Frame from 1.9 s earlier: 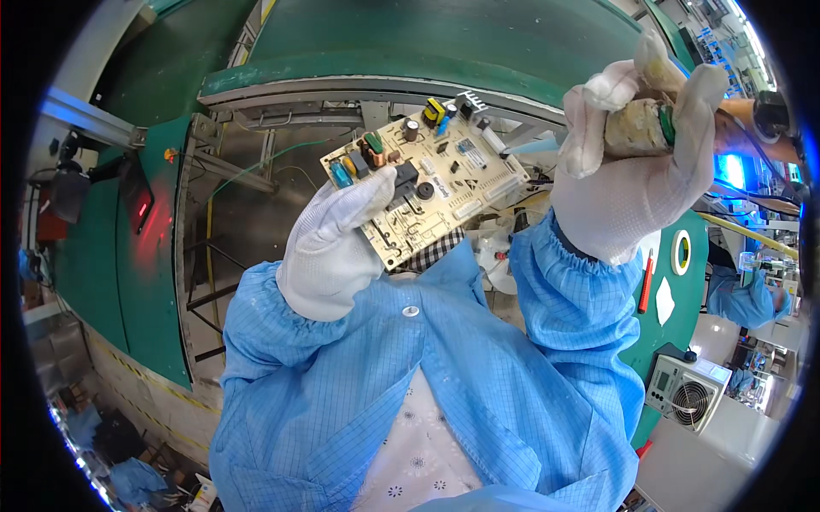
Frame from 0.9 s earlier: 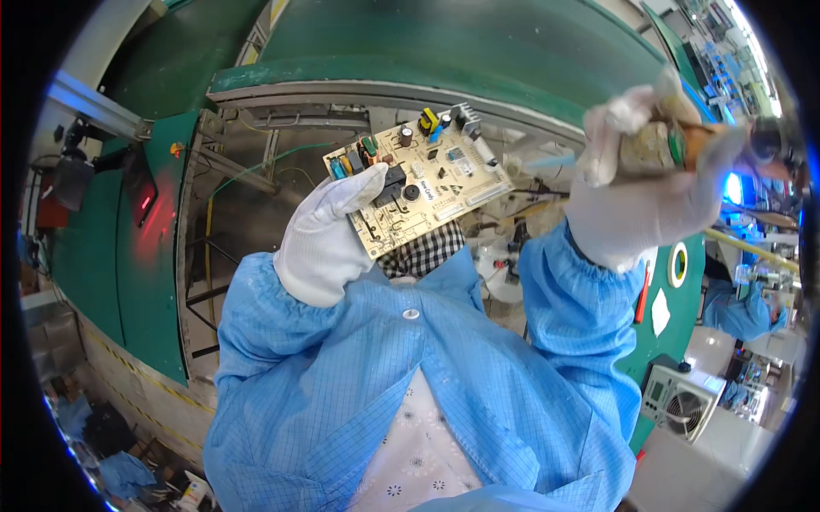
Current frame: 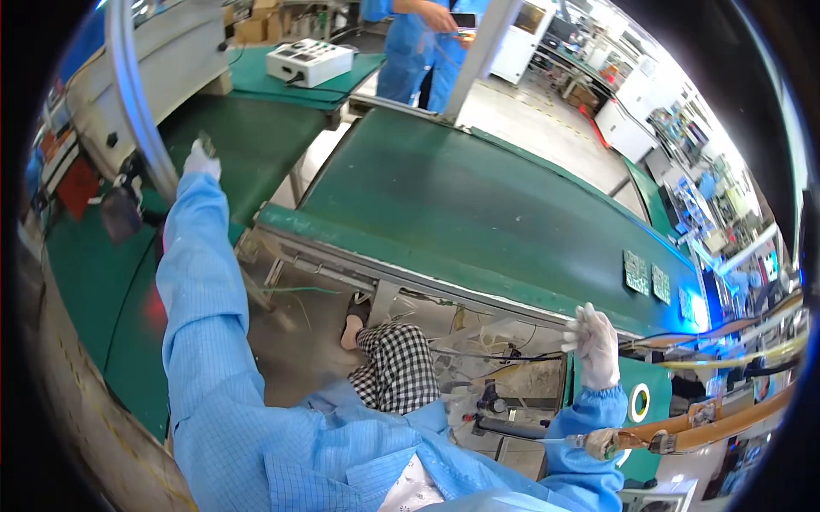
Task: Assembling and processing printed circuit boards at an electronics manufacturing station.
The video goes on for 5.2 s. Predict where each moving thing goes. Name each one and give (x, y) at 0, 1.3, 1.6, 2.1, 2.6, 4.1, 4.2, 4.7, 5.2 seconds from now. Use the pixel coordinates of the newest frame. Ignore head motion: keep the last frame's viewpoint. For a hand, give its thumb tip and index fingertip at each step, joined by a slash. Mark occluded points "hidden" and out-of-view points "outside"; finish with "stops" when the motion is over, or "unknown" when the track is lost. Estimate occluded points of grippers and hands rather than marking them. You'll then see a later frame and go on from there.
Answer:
cream circuit board with green underside: (206, 145) (172, 132) stops
cream circuit board with green underside: (635, 271) (608, 231) (539, 235) (448, 267) (225, 318) (141, 304) (140, 299) (178, 288) (357, 184)
left hand: (215, 160)/(198, 142) (437, 232)/(437, 197) (536, 291)/(538, 253) (442, 293)/(449, 268) (223, 321)/(227, 287) (129, 289)/(135, 288) (127, 285)/(132, 283) (163, 276)/(172, 264) (349, 177)/(365, 173)
right hand: (593, 310)/(580, 313) (634, 251)/(628, 246) (568, 268)/(557, 258) (572, 274)/(562, 291) (562, 284)/(563, 283) (568, 276)/(565, 280) (569, 274)/(565, 289) (569, 276)/(564, 292) (587, 288)/(590, 284)

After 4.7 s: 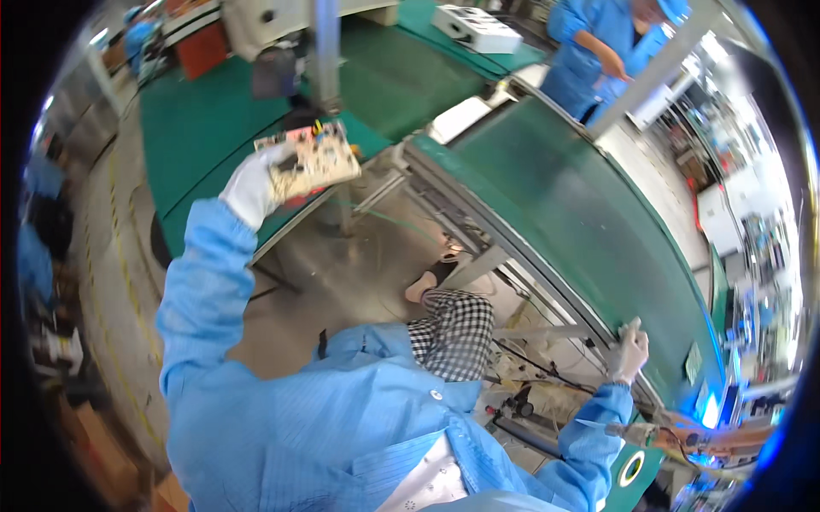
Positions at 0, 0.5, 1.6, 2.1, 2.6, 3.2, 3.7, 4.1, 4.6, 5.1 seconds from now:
cream circuit board with green underside: (309, 159) (523, 152) (591, 182) (588, 177) stops
left hand: (289, 145)/(303, 139) (521, 141)/(528, 146) (585, 177)/(588, 181) (583, 169)/(591, 178) (582, 171)/(588, 180) (582, 171)/(587, 179) (580, 170)/(589, 183) (582, 168)/(590, 180) (582, 167)/(589, 177) (581, 166)/(586, 174)
right hand: (636, 320)/(625, 334) (642, 341)/(645, 340) (643, 354)/(646, 345) (653, 352)/(647, 352) (652, 356)/(647, 354) (652, 355)/(648, 353) (649, 358)/(648, 355) (653, 356)/(648, 355) (652, 358)/(648, 354) (648, 348)/(668, 343)

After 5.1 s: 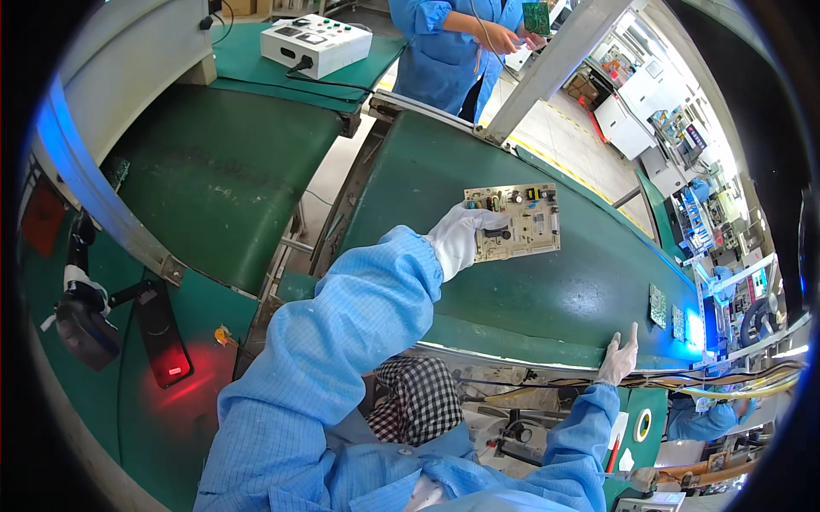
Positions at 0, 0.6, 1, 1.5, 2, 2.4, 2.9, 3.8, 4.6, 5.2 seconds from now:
cream circuit board with green underside: (512, 223) (513, 221) (503, 211) (489, 200) (479, 186) (479, 189) (481, 189) (483, 193) (487, 195) (493, 197)
left hand: (505, 215)/(511, 214) (501, 215)/(509, 211) (490, 205)/(496, 201) (476, 196)/(478, 190) (466, 182)/(469, 176) (466, 186)/(470, 181) (468, 188)/(470, 181) (470, 189)/(473, 182) (476, 192)/(479, 186) (481, 195)/(481, 184)
right hand: (618, 337)/(637, 324) (610, 331)/(632, 317) (607, 328)/(619, 316) (603, 326)/(611, 313) stops

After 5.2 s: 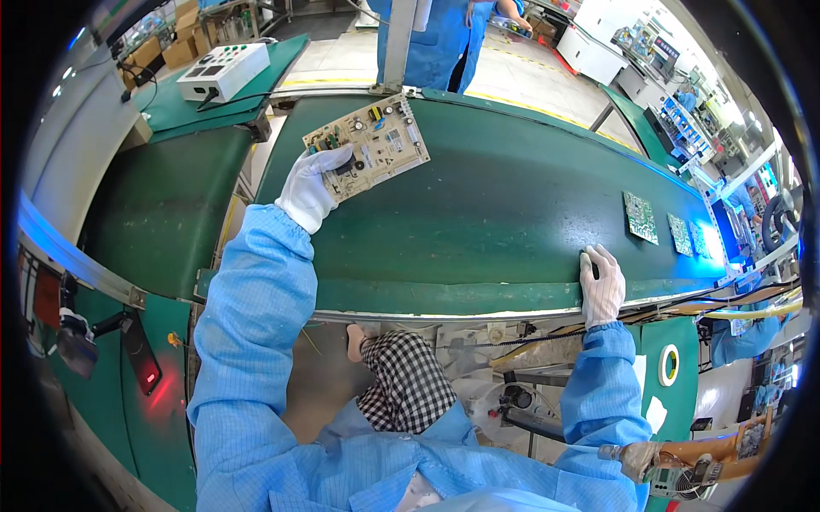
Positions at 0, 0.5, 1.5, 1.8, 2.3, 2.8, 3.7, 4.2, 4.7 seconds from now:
cream circuit board with green underside: (366, 146) (365, 155) (363, 395) (353, 405) (356, 420) (444, 410) (485, 433) (475, 428) (466, 461)
orange glue dispenser with blue nozzle: (656, 460) (656, 460) (656, 460) (656, 460) (656, 460) (655, 448) (604, 492) (610, 485) (603, 483)
left hand: (346, 148)/(355, 138) (349, 155)/(357, 146) (359, 425)/(357, 375) (350, 428)/(358, 401) (349, 438)/(359, 403) (419, 436)/(432, 410) (451, 459)/(476, 435) (428, 456)/(463, 439) (450, 487)/(459, 450)
right hand: (585, 259)/(591, 251) (585, 258)/(591, 250) (590, 250)/(593, 247) (590, 249)/(593, 249) (689, 267)/(666, 235) (682, 407)/(669, 345) (659, 453)/(636, 394) (663, 457)/(630, 420) (657, 476)/(619, 408)

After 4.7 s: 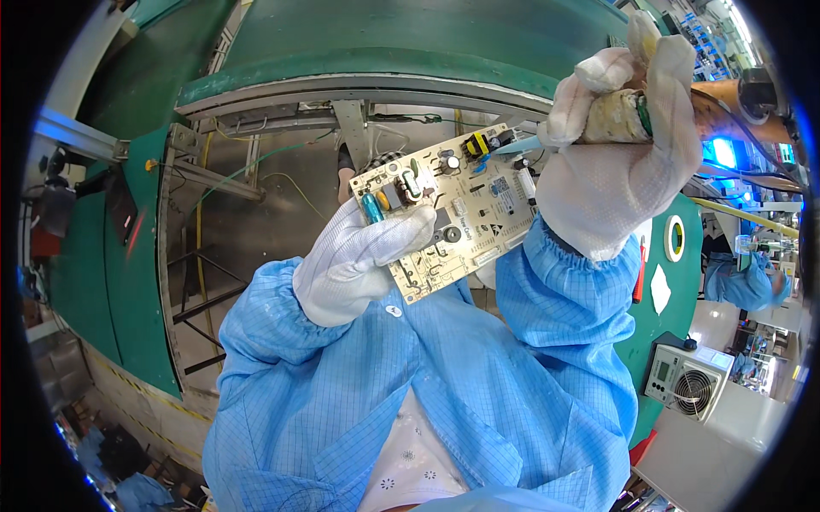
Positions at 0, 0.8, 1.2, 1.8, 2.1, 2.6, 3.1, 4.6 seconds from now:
cream circuit board with green underside: (448, 210) (426, 201) (418, 201) (402, 191) (395, 195) (249, 73) (114, 89) (110, 108)
cream circuit board with green underside: (641, 72) (641, 72) (641, 72) (641, 72) (641, 72) (641, 72) (641, 72) (571, 13)
orange glue dispenser with blue nozzle: (648, 116) (630, 107) (603, 93) (587, 127) (571, 132) (690, 140) (714, 324) (714, 324)
left hand: (427, 249)/(439, 196) (394, 224)/(416, 183) (385, 214)/(409, 184) (383, 215)/(385, 169) (356, 205)/(389, 173) (202, 85)/(237, 61) (131, 79)/(130, 78) (466, 60)/(473, 9)
right hand: (723, 111)/(617, 17) (696, 98)/(608, 20) (711, 98)/(587, 6) (699, 107)/(607, 11) (700, 114)/(590, 22) (717, 146)/(665, 92) (639, 166)/(627, 170) (638, 28)/(639, 22)

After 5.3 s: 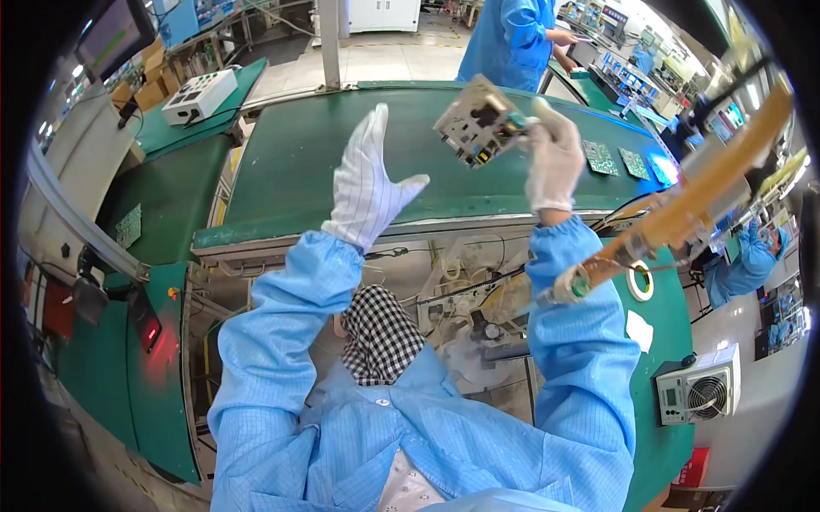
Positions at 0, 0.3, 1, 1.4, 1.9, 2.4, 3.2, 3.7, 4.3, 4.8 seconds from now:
cream circuit board with green underside: (480, 122) (446, 170) (264, 224) (159, 336) (141, 349) (138, 347) (133, 349) (125, 355) (123, 347) (120, 332)
left hand: (426, 185)/(388, 115) (444, 185)/(440, 147) (244, 245)/(252, 226) (151, 354)/(152, 330) (129, 367)/(132, 350) (123, 364)/(128, 348) (116, 361)/(122, 349) (107, 362)/(113, 354) (101, 352)/(105, 345) (102, 345)/(100, 334)
right hand: (530, 124)/(535, 108) (452, 157)/(450, 131) (515, 185)/(522, 186) (519, 181)/(527, 179) (520, 183)/(521, 177) (521, 185)/(519, 177) (522, 186)/(518, 179) (522, 187)/(518, 179) (522, 186)/(517, 179) (549, 165)/(552, 155)

